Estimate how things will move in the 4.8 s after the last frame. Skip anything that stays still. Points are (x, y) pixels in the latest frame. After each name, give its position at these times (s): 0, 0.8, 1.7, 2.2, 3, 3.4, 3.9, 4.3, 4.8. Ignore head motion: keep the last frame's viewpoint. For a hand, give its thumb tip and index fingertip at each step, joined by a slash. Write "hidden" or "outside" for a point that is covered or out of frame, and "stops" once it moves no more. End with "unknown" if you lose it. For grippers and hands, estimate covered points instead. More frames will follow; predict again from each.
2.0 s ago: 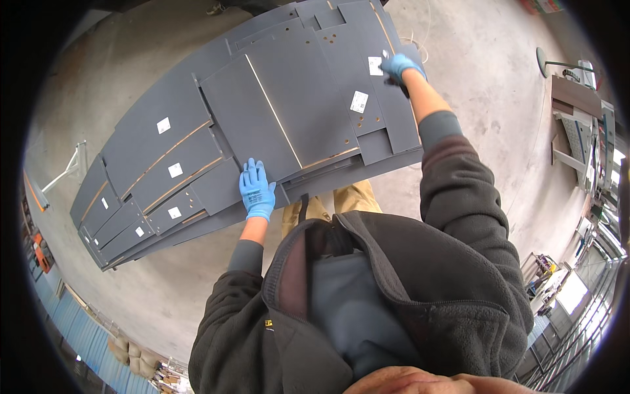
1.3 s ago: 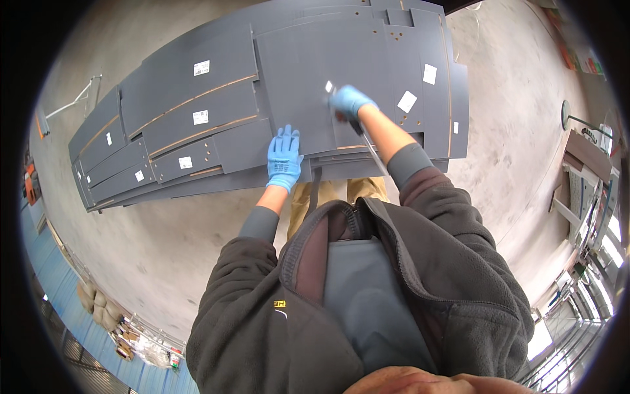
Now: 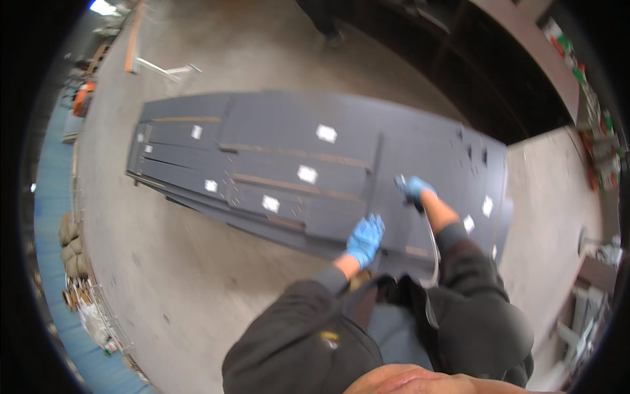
spray gun with orange trigger and hose: (407, 189) (395, 204) (355, 222) (359, 277) (353, 278) (373, 260) (368, 264) (374, 267) (380, 269)
left hand: (372, 235)/(378, 220) (376, 238)/(382, 225) (340, 228)/(315, 208) (348, 239)/(346, 240) (348, 260)/(353, 261) (315, 245)/(321, 246) (295, 237)/(294, 236) (310, 243)/(307, 239) (308, 241)/(306, 240)
right hand: (396, 180)/(406, 199) (385, 212)/(396, 214) (342, 198)/(344, 221) (362, 275)/(357, 278) (356, 271)/(353, 275) (373, 255)/(367, 259) (368, 258)/(362, 269) (371, 263)/(367, 271) (380, 263)/(374, 275)

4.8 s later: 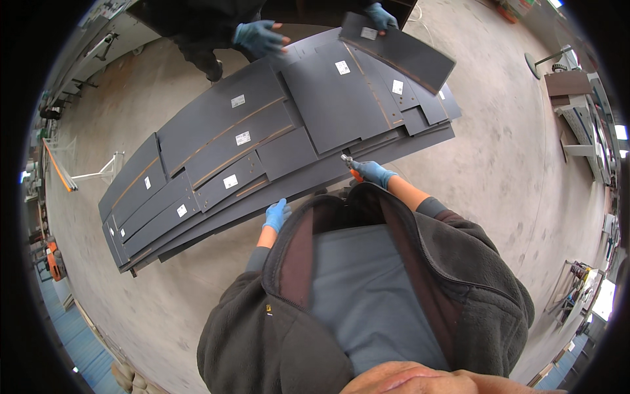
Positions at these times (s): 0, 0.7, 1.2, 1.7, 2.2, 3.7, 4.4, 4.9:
spray gun with orange trigger and hose: (352, 166) (381, 146) (364, 75) (391, 70) (395, 62) (339, 81) (352, 134) (344, 152)
left hand: (286, 198)/(285, 200) (338, 157)/(329, 140) (360, 145)/(354, 119) (370, 131)/(356, 113) unknown
right hand: (346, 160)/(352, 176) (376, 135)/(379, 154) (358, 68)/(365, 83) (391, 75)/(395, 80) (391, 63)/(400, 71) (334, 82)/(346, 93) (344, 129)/(359, 141) (341, 151)/(352, 158)

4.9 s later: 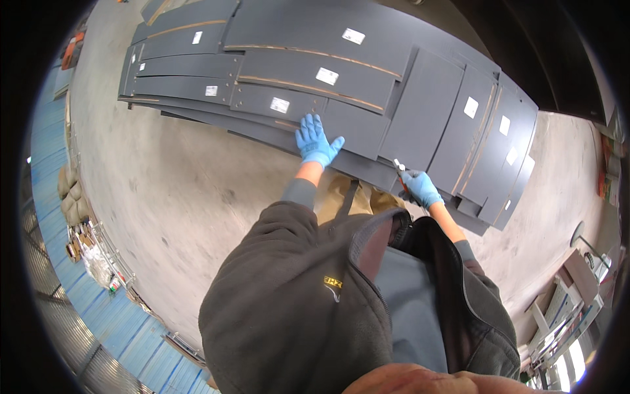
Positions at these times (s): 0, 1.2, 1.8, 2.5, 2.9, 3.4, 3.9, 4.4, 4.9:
spray gun with orange trigger and hose: (402, 174) (366, 159) (354, 168) (379, 174) (383, 177) (383, 183) (373, 191) (326, 186) (341, 182)
left hand: (342, 141)/(315, 115) (313, 124)/(295, 108) (305, 153)/(290, 140) (315, 173)/(299, 161) (322, 180)/(309, 170) (320, 187)/(309, 178) (317, 191)/(308, 181) (270, 174)/(266, 171) (292, 164)/(290, 155)
right hand: (401, 172)/(403, 186) (359, 161)/(364, 168) (350, 171)/(357, 180) (370, 179)/(377, 186) (375, 183)/(382, 188) (379, 188)/(384, 198) (368, 201)/(371, 197) (321, 192)/(329, 198) (336, 189)/(342, 196)

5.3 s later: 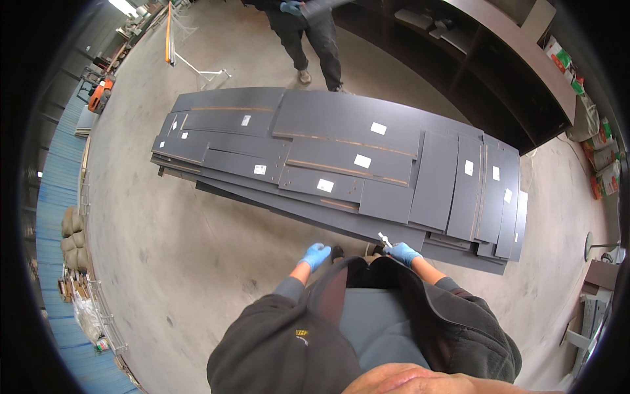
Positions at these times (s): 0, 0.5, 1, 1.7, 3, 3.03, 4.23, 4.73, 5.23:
spray gun with orange trigger and hose: (386, 244) (373, 244) (410, 259) (421, 249) (496, 221) (490, 222) (256, 215) (242, 188) (222, 177)
left hand: (330, 248)/(325, 248) (324, 223)/(320, 221) (368, 237)/(363, 229) (364, 231)/(357, 225) (363, 246)/(356, 240) (362, 247)/(355, 242) (234, 238)/(235, 239) (220, 220)/(221, 223) (197, 188)/(198, 189)
right hand: (383, 253)/(389, 255) (369, 249)/(372, 257) (406, 260)/(404, 266) (417, 251)/(414, 260) (490, 214)/(489, 228) (485, 216)/(482, 231) (252, 216)/(259, 223) (239, 198)/(246, 199) (216, 182)/(224, 188)

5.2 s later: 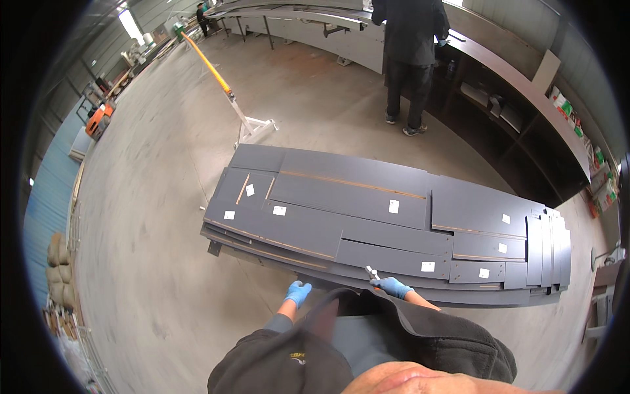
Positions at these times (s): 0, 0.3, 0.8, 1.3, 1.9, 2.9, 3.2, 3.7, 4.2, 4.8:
spray gun with orange trigger and hose: (374, 277) (366, 278) (367, 275) (338, 275) (328, 276) (326, 276) (322, 273) (367, 262) (393, 244) (372, 245)
left hand: (311, 286)/(303, 284) (298, 271)/(289, 270) (289, 256)/(272, 247) (270, 202)/(256, 193) (273, 190)/(259, 179) (247, 212)/(230, 206) (264, 215)/(250, 200) (283, 220)/(275, 200) (280, 228)/(270, 200) (282, 230)/(269, 202)
right hand: (371, 284)/(376, 289) (360, 286)/(366, 289) (362, 281)/(370, 290) (332, 277)/(338, 287) (322, 279)/(328, 285) (320, 279)/(328, 286) (315, 277)/(325, 283) (357, 262)/(359, 271) (386, 238)/(386, 244) (363, 244)/(362, 251)

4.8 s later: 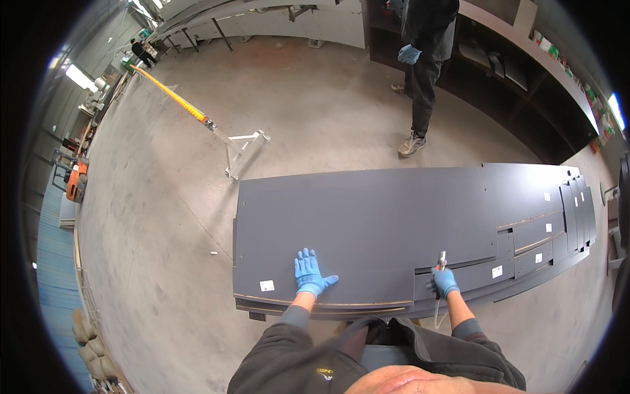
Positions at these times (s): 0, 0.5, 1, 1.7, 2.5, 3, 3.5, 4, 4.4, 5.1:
spray gun with orange trigger and hose: (441, 266) (438, 263) (365, 294) (446, 309) (484, 271) (488, 241) (510, 260) (504, 306) (511, 304) (521, 306)
left hand: (336, 278)/(310, 250) (337, 276)/(311, 247) (336, 277)/(310, 248) (347, 276)/(326, 248) (406, 287)/(403, 250) (405, 291)/(403, 253) (403, 290)/(402, 252) (405, 288)/(402, 250) (416, 287)/(411, 257) (463, 307)/(457, 282)
right hand: (431, 268)/(431, 275) (424, 261)/(428, 275) (355, 298)/(371, 299) (440, 308)/(443, 325) (479, 269)/(479, 286) (485, 240)/(485, 252) (505, 258)/(502, 271) (503, 300)/(496, 315) (510, 301)/(503, 314) (518, 308)/(517, 321)

